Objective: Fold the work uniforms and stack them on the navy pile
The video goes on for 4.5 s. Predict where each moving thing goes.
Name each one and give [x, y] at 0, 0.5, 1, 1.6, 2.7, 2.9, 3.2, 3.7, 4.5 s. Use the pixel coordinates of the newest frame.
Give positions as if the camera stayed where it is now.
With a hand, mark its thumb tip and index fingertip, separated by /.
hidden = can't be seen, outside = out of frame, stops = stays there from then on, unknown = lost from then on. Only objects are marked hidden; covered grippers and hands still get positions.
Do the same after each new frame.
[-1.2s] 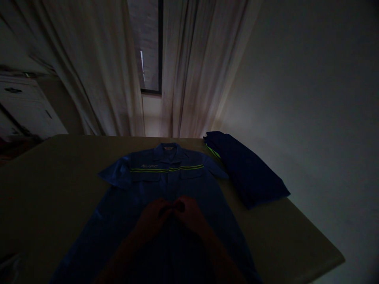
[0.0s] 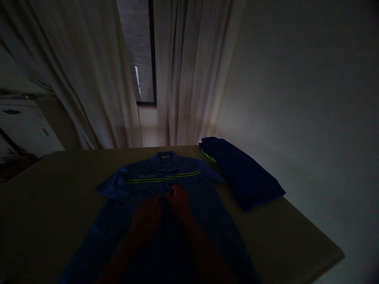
left hand: [160, 205]/[164, 199] [167, 192]/[170, 193] [166, 194]/[169, 194] [165, 193]/[168, 194] [164, 194]/[168, 192] [164, 194]/[168, 192] [167, 190]/[167, 188] [166, 190]/[165, 184] [165, 189]/[167, 189]
right hand: [169, 191]/[170, 189] [172, 192]/[171, 189] [169, 194]/[170, 193] [171, 192]/[169, 192] [170, 191]/[169, 190] [170, 193]/[168, 191] [169, 193]/[168, 192] [170, 190]/[170, 190] [178, 183]/[175, 182]

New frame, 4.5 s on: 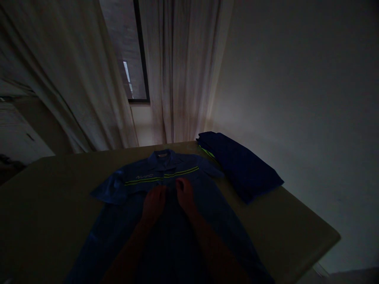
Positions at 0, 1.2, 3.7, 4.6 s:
right hand: [177, 183]/[174, 181] [210, 185]/[207, 176] [138, 191]/[141, 185] [207, 165]/[209, 162]

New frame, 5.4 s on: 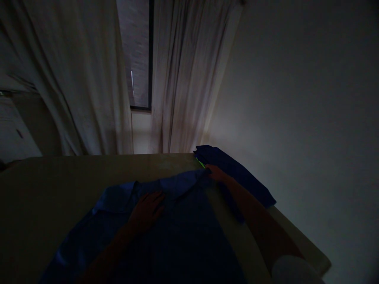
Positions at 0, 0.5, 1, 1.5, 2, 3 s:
right hand: [207, 175]/[203, 171] [203, 184]/[201, 176] [207, 175]/[205, 171] [211, 173]/[206, 171] [203, 180]/[202, 177] [195, 178]/[196, 170]

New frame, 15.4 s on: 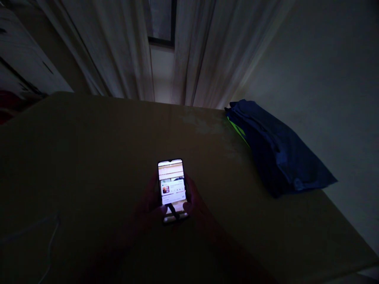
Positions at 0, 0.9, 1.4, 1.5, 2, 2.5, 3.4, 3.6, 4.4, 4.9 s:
left hand: [168, 201]/[160, 171] [160, 197]/[161, 177] unknown
right hand: [182, 202]/[180, 172] [181, 195]/[178, 182] [173, 210]/[176, 178] [175, 208]/[176, 179] [176, 209]/[176, 178] [175, 209]/[176, 177] [174, 226]/[175, 175] [179, 219]/[175, 178] [175, 215]/[174, 179] [174, 214]/[175, 177]

